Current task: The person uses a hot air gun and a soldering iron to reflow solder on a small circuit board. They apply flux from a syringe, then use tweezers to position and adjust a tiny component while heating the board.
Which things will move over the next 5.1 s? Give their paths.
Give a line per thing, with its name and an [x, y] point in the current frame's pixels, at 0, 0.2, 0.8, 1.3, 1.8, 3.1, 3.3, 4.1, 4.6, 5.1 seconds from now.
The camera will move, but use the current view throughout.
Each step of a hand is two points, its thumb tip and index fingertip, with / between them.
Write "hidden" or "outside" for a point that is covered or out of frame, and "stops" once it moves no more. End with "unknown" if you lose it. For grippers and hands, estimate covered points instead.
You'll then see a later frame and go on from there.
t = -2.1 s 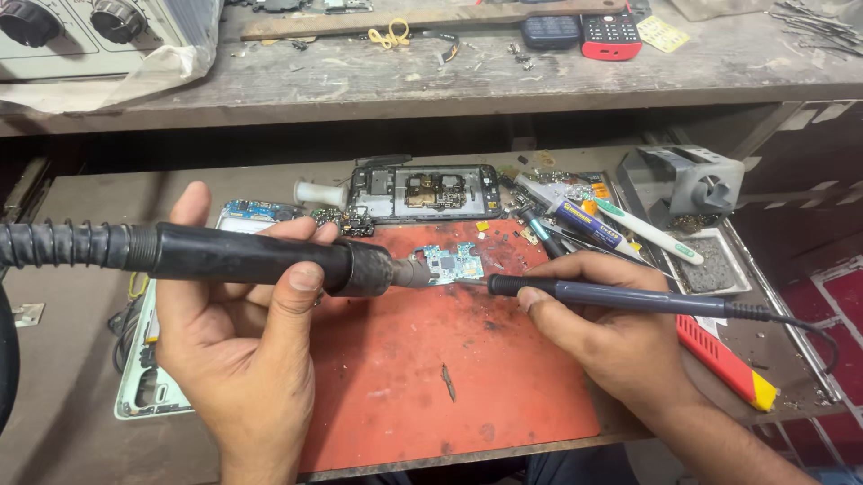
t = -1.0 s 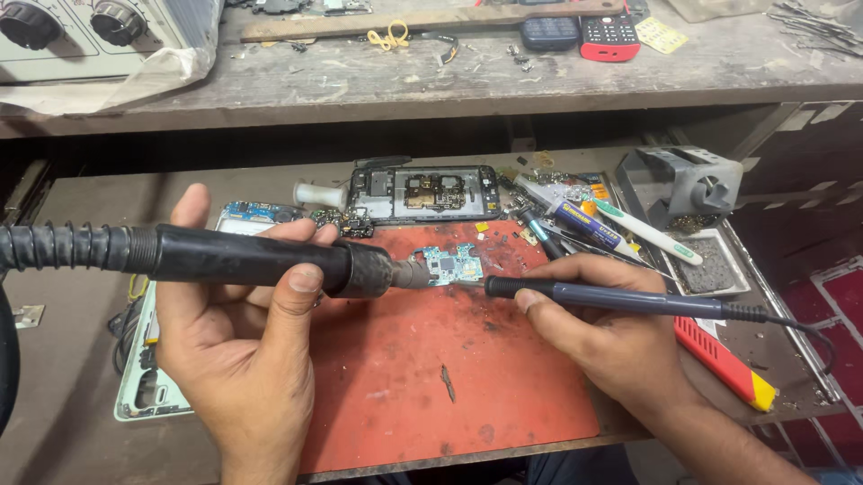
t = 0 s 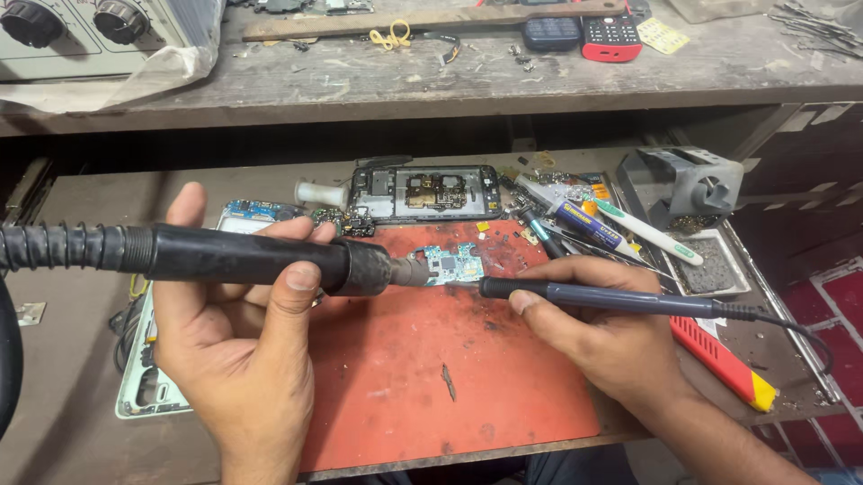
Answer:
black hot air gun: [272, 260] [261, 261] [266, 261] [255, 314] [324, 325] [539, 153] [530, 159] [502, 167] [497, 166] [503, 174]
blue-grey soldering iron: [585, 295] [576, 295] [583, 294] [612, 310] [773, 337] [763, 261] [754, 261] [717, 259] [724, 249] [737, 261]
left hand: [306, 260]/[195, 193] [295, 260]/[182, 193] [304, 262]/[192, 193] [300, 311]/[174, 237] [368, 334]/[225, 243] [569, 174]/[510, 99] [560, 174]/[504, 112] [537, 186]/[485, 130] [530, 186]/[478, 126] [534, 195]/[483, 133]
right hand: [521, 301]/[519, 287] [514, 303]/[513, 289] [528, 296]/[526, 286] [570, 288]/[557, 333] [707, 310]/[678, 308] [696, 235]/[703, 218] [692, 229]/[702, 213] [663, 225]/[675, 209] [667, 224]/[680, 205] [676, 230]/[683, 211]

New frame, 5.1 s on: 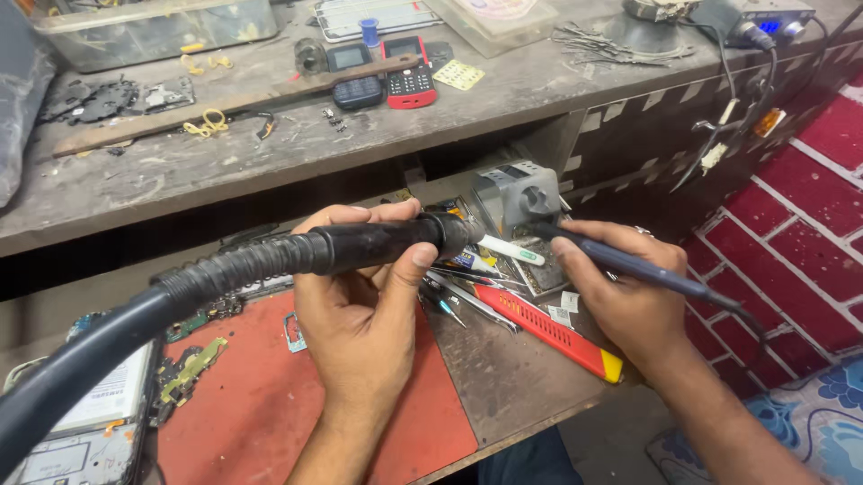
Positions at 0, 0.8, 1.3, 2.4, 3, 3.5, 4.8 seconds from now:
black hot air gun: [391, 241] [403, 254] [395, 259] [408, 265] [413, 264] [411, 261] [121, 343]
blue-grey soldering iron: [614, 259] [629, 269] [629, 273] [632, 270] [634, 266] [644, 264] [560, 280]
left hand: [424, 251]/[363, 212] [437, 264]/[373, 225] [431, 265]/[361, 225] [443, 272]/[378, 232] [449, 273]/[382, 230] [447, 270]/[382, 231] [195, 323]/[54, 292]
right hand: [562, 243]/[564, 226] [571, 250]/[574, 234] [576, 253]/[577, 237] [581, 255]/[583, 237] [585, 252]/[586, 236] [588, 250]/[584, 238] [503, 275]/[483, 263]

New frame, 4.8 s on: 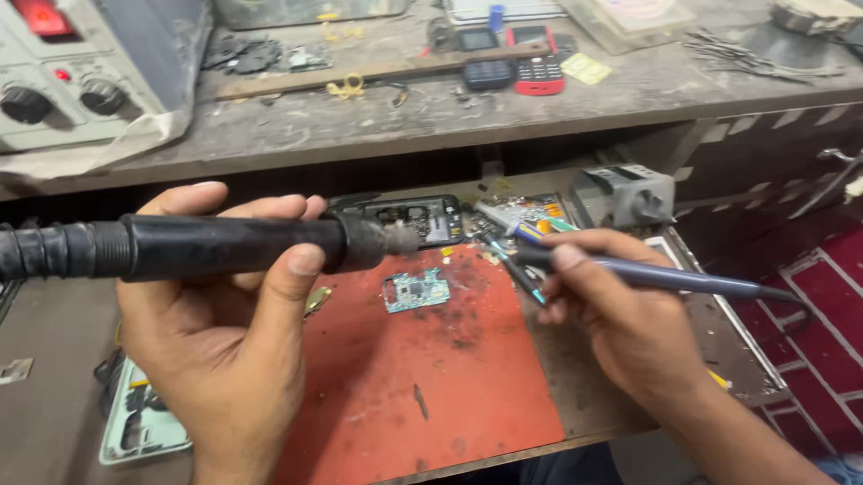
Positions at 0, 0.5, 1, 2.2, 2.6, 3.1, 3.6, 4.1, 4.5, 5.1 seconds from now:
black hot air gun: [259, 245] [263, 295] [264, 313] [274, 316] [272, 315] [271, 315] [272, 313] stops
blue-grey soldering iron: [631, 272] [573, 301] [572, 316] [568, 319] [569, 320] [569, 318] stops
left hand: [314, 241]/[219, 192] [306, 293]/[173, 235] [302, 314]/[171, 255] [309, 315]/[182, 255] [310, 313]/[185, 262] [307, 313]/[184, 261] [310, 310]/[186, 260] [310, 308]/[189, 256] [312, 308]/[184, 253] [310, 307]/[181, 246]
right hand: [574, 259]/[553, 246] [504, 314]/[497, 293] [502, 327]/[500, 312] stops

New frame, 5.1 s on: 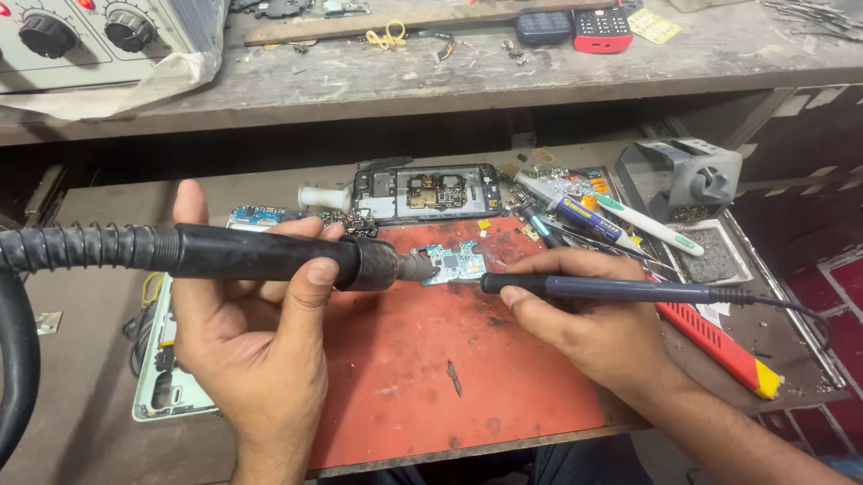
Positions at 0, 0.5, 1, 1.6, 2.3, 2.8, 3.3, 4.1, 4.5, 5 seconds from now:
blue-grey soldering iron: [585, 288] [588, 288] [589, 287] [586, 278] [589, 271] stops
left hand: [327, 260]/[197, 189] [326, 260]/[197, 195] [326, 261]/[198, 199] [324, 249]/[198, 188] [325, 244]/[194, 176] stops
right hand: [513, 297]/[514, 283] [516, 296]/[515, 281] [514, 295]/[516, 280] [513, 289]/[513, 275] [515, 281]/[514, 265] [515, 283]/[514, 266] [512, 282]/[513, 267] stops

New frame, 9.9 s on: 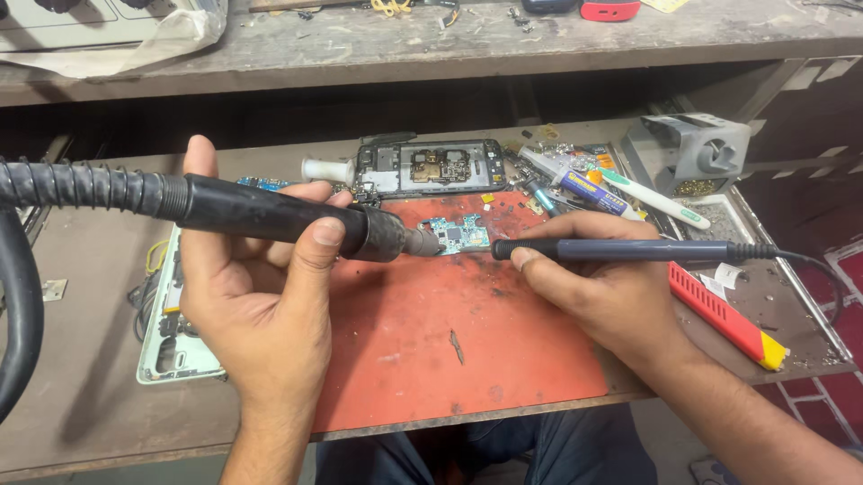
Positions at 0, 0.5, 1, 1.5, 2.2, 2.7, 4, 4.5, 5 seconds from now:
black hot air gun: [297, 220] [294, 220] [293, 221] [291, 221] [290, 221] [289, 222] [317, 226] stops
left hand: [330, 220]/[206, 157] [329, 222]/[203, 158] [328, 220]/[204, 157] [326, 220]/[201, 159] [325, 219]/[196, 155] [323, 222]/[198, 162] [354, 229]/[270, 190] [352, 234]/[276, 198] [351, 231]/[274, 198]
right hand: [524, 259]/[523, 251] [521, 258]/[523, 251] [518, 263]/[519, 251] [516, 263]/[517, 252] [517, 264]/[516, 255] [535, 242]/[536, 248] [532, 250]/[530, 236] stops

